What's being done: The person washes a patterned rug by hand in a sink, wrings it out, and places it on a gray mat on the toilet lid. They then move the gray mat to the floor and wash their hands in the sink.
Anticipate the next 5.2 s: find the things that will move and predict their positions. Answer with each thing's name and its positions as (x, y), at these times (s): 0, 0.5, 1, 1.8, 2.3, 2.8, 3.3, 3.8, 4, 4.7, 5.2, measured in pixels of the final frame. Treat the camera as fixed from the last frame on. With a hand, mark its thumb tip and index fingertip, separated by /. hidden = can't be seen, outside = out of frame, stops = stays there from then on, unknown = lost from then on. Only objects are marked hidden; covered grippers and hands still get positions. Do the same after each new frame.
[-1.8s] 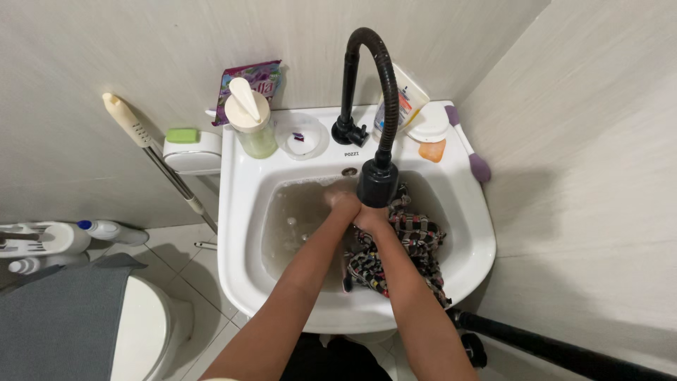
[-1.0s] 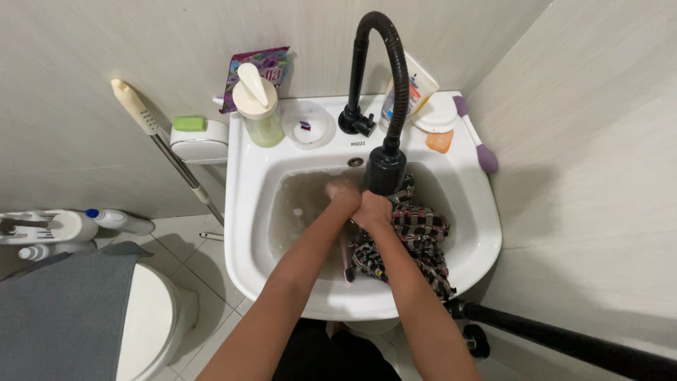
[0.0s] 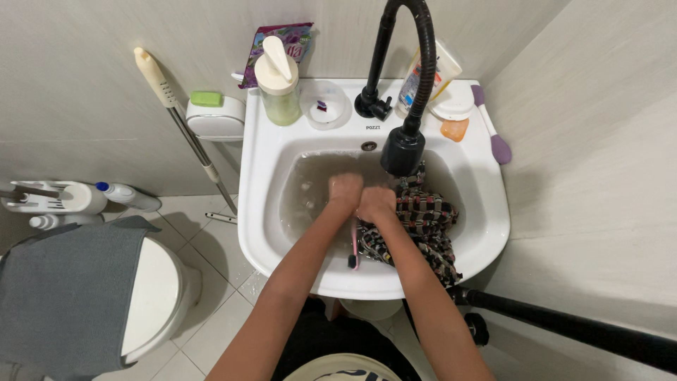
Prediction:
pink toothbrush: (354, 238) (359, 236) (359, 238) hidden hidden (371, 187) (391, 190) (387, 182) (386, 183) (457, 200) (455, 205)
black faucet handle: (382, 108) (382, 108) (382, 108) (382, 108) (382, 108) (382, 108) (382, 108) (393, 117) (398, 109) (389, 108) (389, 108)
left hand: (354, 187)/(354, 188) (369, 193)/(358, 189) (364, 193)/(358, 197) (369, 210)/(371, 182) (360, 209)/(363, 176) (348, 207)/(343, 205) (364, 184)/(364, 191) (379, 171)/(377, 184) (366, 169)/(362, 185) (398, 161)/(409, 171) (400, 175)/(407, 173)
right hand: (355, 208)/(366, 204) (364, 215)/(375, 204) (362, 218)/(375, 206) (372, 194)/(376, 198) (368, 192)/(371, 186) (407, 167)/(404, 164) (412, 149)/(416, 130) (375, 145)/(384, 121) (378, 144)/(381, 138) (424, 179)/(427, 194) (422, 183)/(420, 199)

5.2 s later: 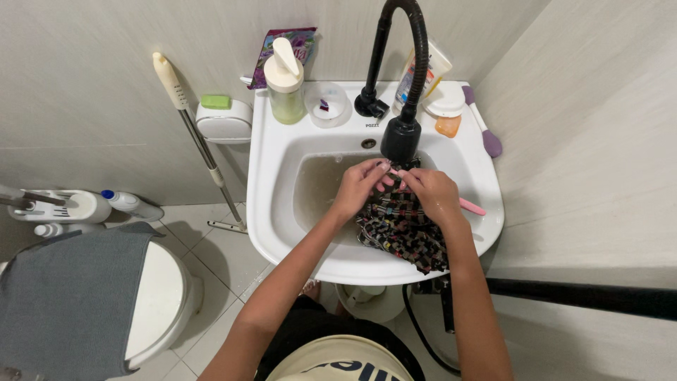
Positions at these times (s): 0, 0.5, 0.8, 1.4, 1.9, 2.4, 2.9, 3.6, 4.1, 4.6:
dark patterned woven rug: (402, 224) (402, 224) (402, 224) (402, 224) (402, 224) (402, 224) (394, 235) (366, 204) (388, 210) (400, 228)
pink toothbrush: (434, 190) (476, 169) (533, 115) (550, 72) (586, 66) (482, 118) stops
left hand: (382, 165)/(390, 165) (444, 181)/(435, 177) (480, 152)/(479, 156) (487, 117)/(474, 118) (460, 137)/(460, 136) (395, 147)/(396, 151) (377, 198)/(353, 183) (352, 175)/(320, 187) (382, 197)/(375, 185) (367, 179)/(356, 178)
right hand: (403, 172)/(403, 189) (459, 150)/(445, 145) (487, 117)/(482, 113) (494, 123)/(496, 115) (503, 135)/(506, 129) (389, 145)/(359, 147) (378, 172)/(378, 174) (401, 154)/(399, 150) (389, 178)/(386, 175) (374, 174)/(381, 176)

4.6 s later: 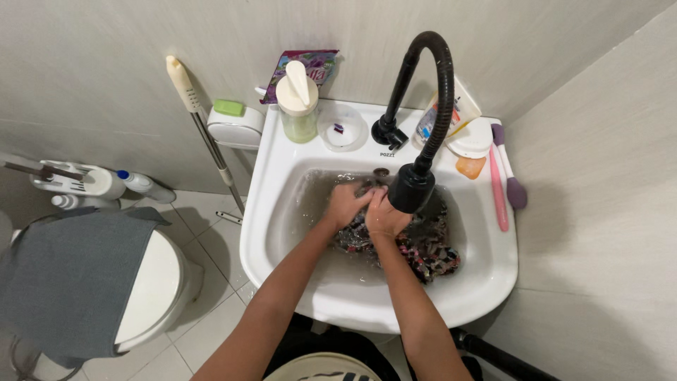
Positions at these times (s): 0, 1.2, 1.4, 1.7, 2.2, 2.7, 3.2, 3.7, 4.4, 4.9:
dark patterned woven rug: (402, 238) (390, 221) (395, 222) (395, 217) (395, 214) (393, 212) (398, 209) (399, 210) (366, 188) (375, 197)
left hand: (374, 192)/(363, 187) (376, 198)/(377, 191) (380, 199)/(380, 193) (377, 199)/(379, 193) (374, 195)/(375, 185) (368, 200)/(369, 183) (374, 192)/(371, 182) (375, 188)/(371, 180) (328, 156)/(305, 150) (383, 185)/(383, 166)
right hand: (382, 187)/(388, 190) (389, 205)/(390, 206) (392, 211)/(389, 207) (387, 211)/(386, 204) (385, 209)/(384, 197) (387, 213)/(387, 196) (385, 205)/(386, 197) (383, 203)/(388, 201) (432, 171)/(436, 165) (391, 177)/(394, 183)

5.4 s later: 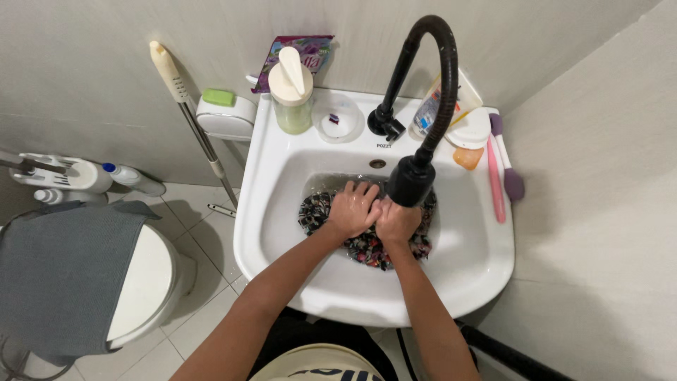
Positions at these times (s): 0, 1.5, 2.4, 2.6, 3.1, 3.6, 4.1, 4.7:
dark patterned woven rug: (366, 226) (366, 242) (353, 227) (354, 229) (341, 234) (342, 231) (340, 240) (342, 242)
left hand: (377, 205)/(374, 191) (377, 262)/(358, 257) (396, 243)/(390, 210) (383, 236)/(377, 201) (382, 221)/(371, 212) (377, 216)/(373, 202) (363, 261)/(365, 246) (338, 239)/(297, 216)
right hand: (382, 198)/(384, 202) (380, 206)/(393, 196) (412, 212)/(410, 206) (385, 213)/(385, 206) (382, 211)/(383, 207) (380, 207)/(386, 199) (363, 183)/(353, 193) (362, 226)/(374, 228)

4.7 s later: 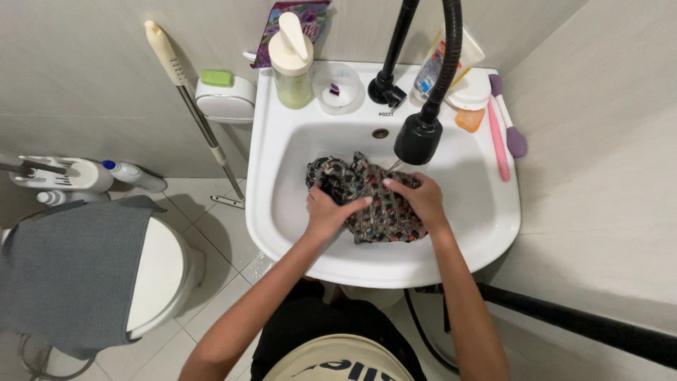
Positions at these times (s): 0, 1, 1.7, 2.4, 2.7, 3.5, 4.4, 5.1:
dark patterned woven rug: (370, 201) (379, 182) (370, 195) (369, 203) (366, 194) (390, 189) (369, 196) (374, 194)
left hand: (367, 197)/(322, 181) (290, 139)/(291, 111) (395, 182)/(389, 163) (390, 174)/(386, 160) (410, 179)/(414, 153) (388, 183)/(361, 173) (379, 165)/(383, 171) (413, 167)/(407, 163)
right hand: (389, 183)/(399, 186) (462, 198)/(483, 181) (409, 175)/(398, 168) (398, 171)/(400, 169) (411, 163)/(407, 159) (420, 176)/(424, 158) (391, 172)/(393, 171) (406, 162)/(409, 156)

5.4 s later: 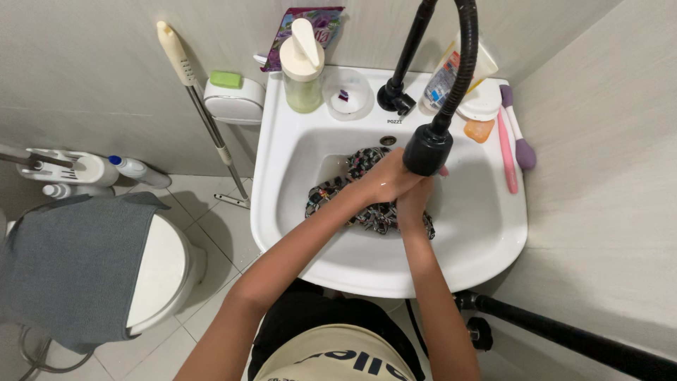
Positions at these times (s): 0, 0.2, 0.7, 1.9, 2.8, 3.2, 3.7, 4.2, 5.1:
dark patterned woven rug: (366, 199) (371, 198) (376, 201) (369, 228) (372, 227) (370, 225) (368, 218) (367, 212) (364, 205)
left hand: (428, 171)/(433, 163) (381, 150)/(372, 142) (387, 198)/(375, 191) (372, 183)/(378, 178) (374, 176)/(372, 168) (365, 174)/(370, 173) (368, 195)/(366, 183) (366, 189)/(367, 181) (365, 182)/(365, 179)
right hand: (402, 162)/(406, 155) (415, 152)/(404, 138) (431, 160)/(421, 159) (400, 197)/(393, 195) (397, 204)/(396, 193) (394, 204)/(389, 194) (397, 194)/(391, 188) (394, 189)/(389, 184) (404, 178)/(387, 178)

